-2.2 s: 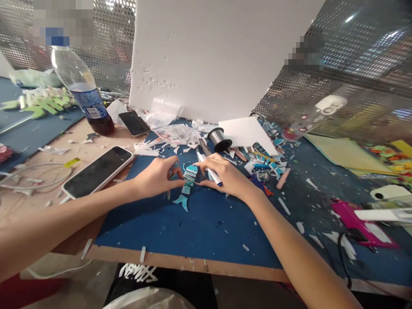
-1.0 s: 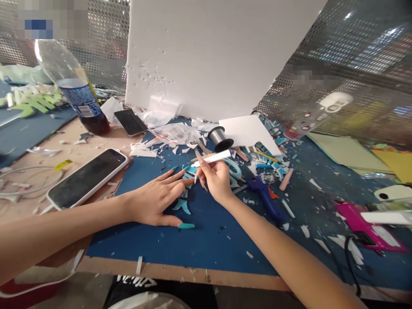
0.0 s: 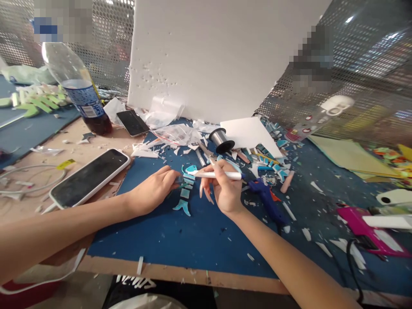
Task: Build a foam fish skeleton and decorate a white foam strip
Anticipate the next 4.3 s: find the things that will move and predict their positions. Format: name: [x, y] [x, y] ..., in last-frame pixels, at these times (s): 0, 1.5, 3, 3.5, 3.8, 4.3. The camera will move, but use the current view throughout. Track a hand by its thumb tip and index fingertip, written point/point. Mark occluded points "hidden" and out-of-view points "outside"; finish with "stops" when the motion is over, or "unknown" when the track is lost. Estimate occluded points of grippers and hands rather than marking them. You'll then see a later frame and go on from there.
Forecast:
white marker: [218, 175] [198, 180] [230, 156] stops
gray-blue marker: [200, 157] [200, 157] [204, 138] [184, 183] [208, 195] [241, 179]
left hand: [177, 180]/[180, 182] [174, 179]/[182, 171] [178, 177]/[180, 168] [176, 179]/[177, 183] [187, 197]/[179, 197] [184, 195]/[176, 192]
right hand: [215, 165]/[208, 173] [200, 171]/[214, 187] [202, 160]/[200, 156] [168, 206]/[186, 189] [183, 181]/[199, 205] [216, 164]/[224, 182]

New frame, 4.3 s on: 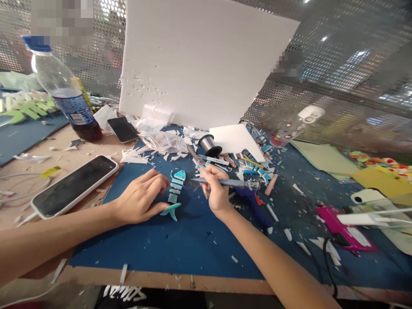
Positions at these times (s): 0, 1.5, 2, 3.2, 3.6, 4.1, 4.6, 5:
gray-blue marker: [220, 182] [191, 169] [190, 169] [190, 170] [200, 168] [196, 170] [190, 172] [193, 171]
left hand: [169, 199]/[162, 196] [173, 231]/[173, 203] stops
right hand: [200, 168]/[207, 185] [178, 167]/[184, 175] [176, 168]/[184, 178] [179, 169]/[186, 179] [186, 165]/[191, 174] [182, 167]/[188, 177] [178, 171]/[185, 181] [181, 169]/[188, 179]

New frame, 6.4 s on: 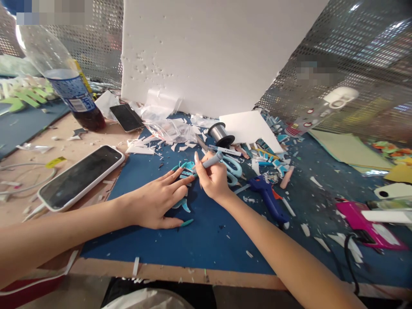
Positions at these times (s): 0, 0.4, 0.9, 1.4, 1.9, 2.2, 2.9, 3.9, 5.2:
gray-blue marker: [209, 162] [206, 163] [211, 163] [217, 164] [223, 162] [223, 162] [220, 163] [207, 165] [203, 167]
left hand: [183, 225]/[181, 199] [183, 224]/[182, 199] [182, 223]/[183, 199] [179, 217]/[182, 198] [181, 217]/[185, 198] [190, 246]/[183, 209] [198, 249]/[188, 201] [198, 249]/[187, 203] [198, 245]/[187, 204]
right hand: [195, 160]/[202, 172] [194, 161]/[200, 171] [197, 159]/[205, 171] [202, 158]/[207, 171] [209, 156]/[212, 169] [210, 154]/[212, 168] [205, 156]/[210, 171] [193, 162]/[200, 175] [189, 167]/[199, 177]

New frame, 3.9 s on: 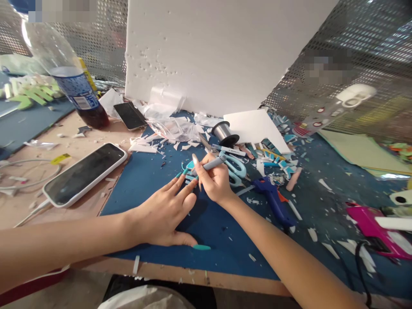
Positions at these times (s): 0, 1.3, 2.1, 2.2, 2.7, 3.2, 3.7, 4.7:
left hand: [199, 251]/[189, 203] [199, 246]/[189, 204] [199, 243]/[191, 204] [199, 244]/[191, 204] [197, 244]/[190, 203] [196, 241]/[189, 203] [195, 238]/[188, 202] [196, 238]/[191, 206]

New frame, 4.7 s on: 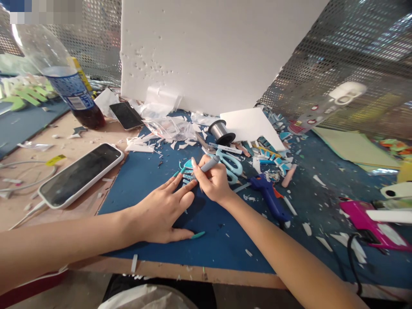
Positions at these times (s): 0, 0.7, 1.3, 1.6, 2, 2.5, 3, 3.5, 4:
gray-blue marker: [207, 167] [212, 165] [210, 165] [212, 165] [226, 165] [228, 165] [219, 167] [203, 171] [200, 171]
left hand: [193, 235]/[188, 204] [192, 236]/[187, 204] [192, 235]/[188, 205] [191, 233]/[187, 204] [189, 230]/[189, 203] [192, 238]/[185, 210] [198, 244]/[186, 207] [195, 239]/[185, 207] [194, 237]/[188, 207]
right hand: [193, 165]/[204, 178] [198, 162]/[207, 175] [195, 163]/[206, 176] [197, 163]/[206, 176] [209, 158]/[214, 173] [213, 155]/[218, 170] [202, 161]/[210, 176] [189, 168]/[198, 180] [186, 170]/[197, 181]

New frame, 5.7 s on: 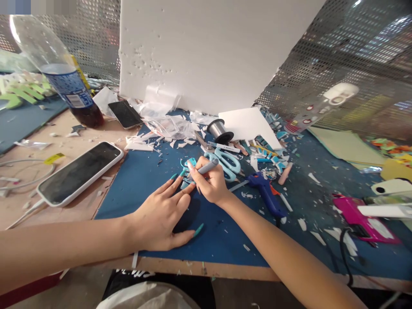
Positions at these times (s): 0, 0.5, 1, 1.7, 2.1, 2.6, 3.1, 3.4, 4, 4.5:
gray-blue marker: [203, 169] [207, 169] [208, 170] [206, 171] [214, 170] [210, 171] [231, 164] [233, 164] [211, 172] [211, 171]
left hand: [192, 230]/[187, 204] [191, 232]/[185, 203] [192, 231]/[185, 204] [191, 230]/[185, 203] [191, 230]/[187, 205] [191, 232]/[186, 206] [189, 229]/[186, 208] [188, 240]/[184, 215] stops
right hand: [189, 168]/[201, 181] [193, 167]/[204, 180] [193, 167]/[204, 181] [192, 168]/[204, 183] [197, 167]/[207, 181] [193, 169]/[206, 184] [214, 156]/[220, 173] [215, 155]/[221, 172] [194, 168]/[202, 183] [193, 167]/[202, 182]

